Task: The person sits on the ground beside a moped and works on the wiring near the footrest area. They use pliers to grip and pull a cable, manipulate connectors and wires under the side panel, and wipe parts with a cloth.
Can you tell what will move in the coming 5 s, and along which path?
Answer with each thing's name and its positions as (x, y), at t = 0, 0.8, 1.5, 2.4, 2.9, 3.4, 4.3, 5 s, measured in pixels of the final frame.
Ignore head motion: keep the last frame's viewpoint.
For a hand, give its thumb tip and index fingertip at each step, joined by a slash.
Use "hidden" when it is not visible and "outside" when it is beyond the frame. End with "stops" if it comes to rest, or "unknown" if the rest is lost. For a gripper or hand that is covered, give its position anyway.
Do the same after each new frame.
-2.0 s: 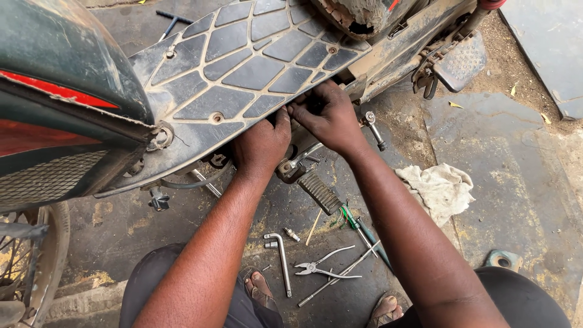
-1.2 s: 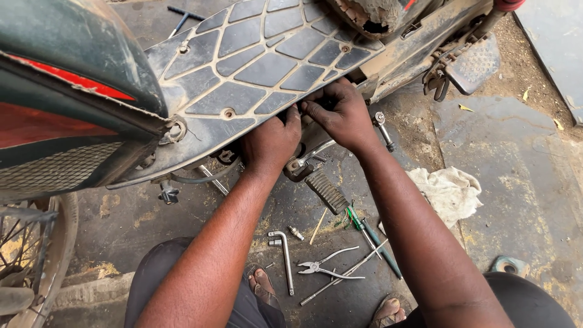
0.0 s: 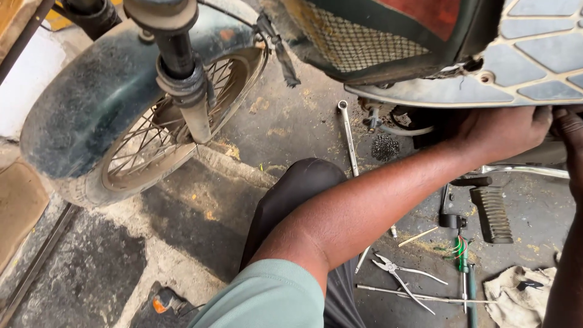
left hand: (550, 106)/(550, 97) (555, 110)/(551, 101) (544, 115)/(529, 103) (518, 103)/(514, 92) (544, 107)/(542, 82) (531, 115)/(521, 93) (528, 116)/(525, 89) (504, 132)/(499, 115)
right hand: (562, 111)/(546, 112) (568, 114)/(561, 116) (552, 121)/(571, 115) (531, 110)/(540, 110) (548, 117)/(567, 107) (565, 119)/outside (562, 126)/outside (433, 255)/(432, 255)

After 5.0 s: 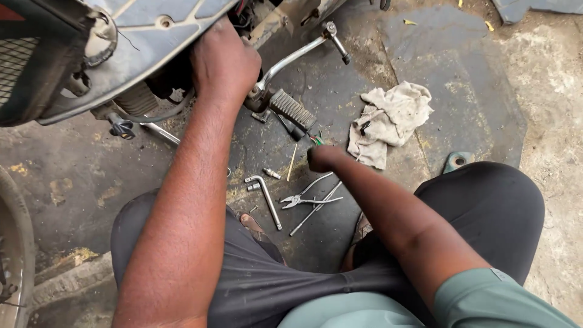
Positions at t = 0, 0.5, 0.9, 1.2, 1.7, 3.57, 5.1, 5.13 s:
T-handle socket wrench with teal grip: (328, 196) (334, 193) (342, 172) (358, 132) (502, 102) hidden hidden hidden
dirty white cloth: (390, 120) (390, 120) (390, 120) (412, 103) (397, 87) (382, 86) stops
silver pliers: (305, 198) (305, 198) (307, 182) stops
green-handled screwdriver: (318, 141) (318, 141) (329, 133) (327, 126) (335, 129) stops
left hand: (243, 40)/(228, 28) (241, 45)/(232, 31) (243, 43)/(228, 8) (245, 41)/(230, 1) (248, 43)/(229, 0) (245, 40)/outside (251, 30)/(233, 3) (250, 30)/(231, 1)
right hand: (316, 160)/(317, 159) (348, 177)/(350, 184) (353, 139)/(358, 145) (366, 98)/(375, 97) (392, 56)/(411, 29) unknown

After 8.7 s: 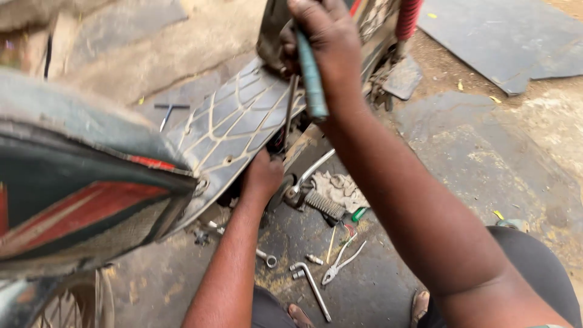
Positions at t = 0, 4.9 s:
left hand: (277, 156)/(264, 129) (265, 206)/(270, 187)

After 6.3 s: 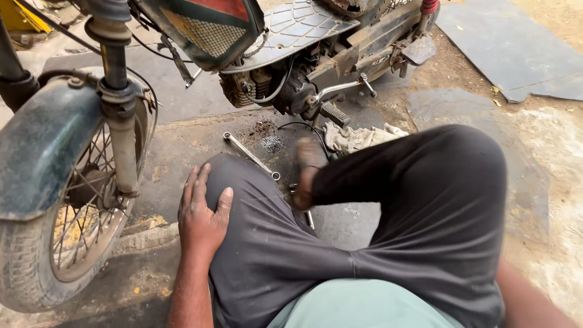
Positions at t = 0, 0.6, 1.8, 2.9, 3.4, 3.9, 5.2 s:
dirty white cloth: (363, 138) (363, 138) (374, 137) (335, 143) (343, 139) (339, 145) (343, 143)
black ignition cable: (293, 124) hidden (295, 95) (296, 86) (299, 78) (293, 88) (307, 85)
left hand: (229, 189)/(205, 166) (245, 149)/(238, 140) (295, 110)/(291, 112) (295, 105)/(301, 102) (298, 103)/(303, 101) (295, 110)/(299, 102) (310, 99)/(316, 101)
right hand: (458, 198)/(459, 195) (389, 148)/(394, 144) (346, 148)/(341, 152) (302, 89)/(304, 81) (297, 88)/(296, 82) (296, 89)/(297, 82) (320, 82)/(318, 83)

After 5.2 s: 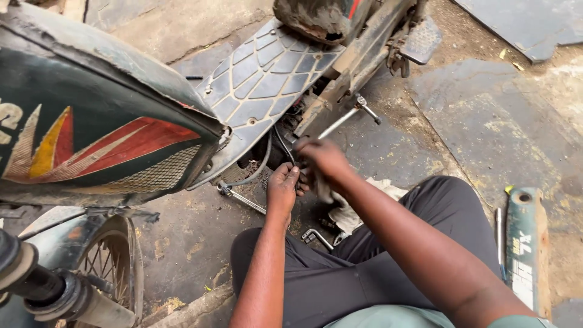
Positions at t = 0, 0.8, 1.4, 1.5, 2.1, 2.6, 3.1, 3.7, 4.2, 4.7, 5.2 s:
dirty white cloth: (348, 202) (349, 205) (345, 202) (345, 203) (345, 203) (344, 204) (348, 205) (350, 202) (349, 202) (345, 189) (329, 195)
black ignition cable: (289, 155) (288, 157) (285, 161) (285, 159) (286, 162) (285, 162) (289, 166) (290, 181) (291, 172) (290, 170) (285, 174)
left hand: (296, 168)/(304, 167) (291, 171)/(300, 170) (283, 169)/(291, 168) (281, 169)/(290, 168) (283, 171)/(292, 167) (285, 174)/(293, 164) (291, 175)/(297, 168) (289, 184)/(297, 182) (291, 176)/(296, 173) (295, 174)/(299, 172) (288, 180)/(295, 174)
right hand: (304, 144)/(301, 144) (293, 158)/(285, 163) (288, 157)/(283, 161) (289, 160)/(283, 161) (291, 164)/(282, 162) (290, 162)/(281, 164) (288, 152)/(286, 164) (364, 195)/(356, 198) (309, 204)/(309, 195) (306, 189)/(310, 184) (304, 200)/(306, 194)

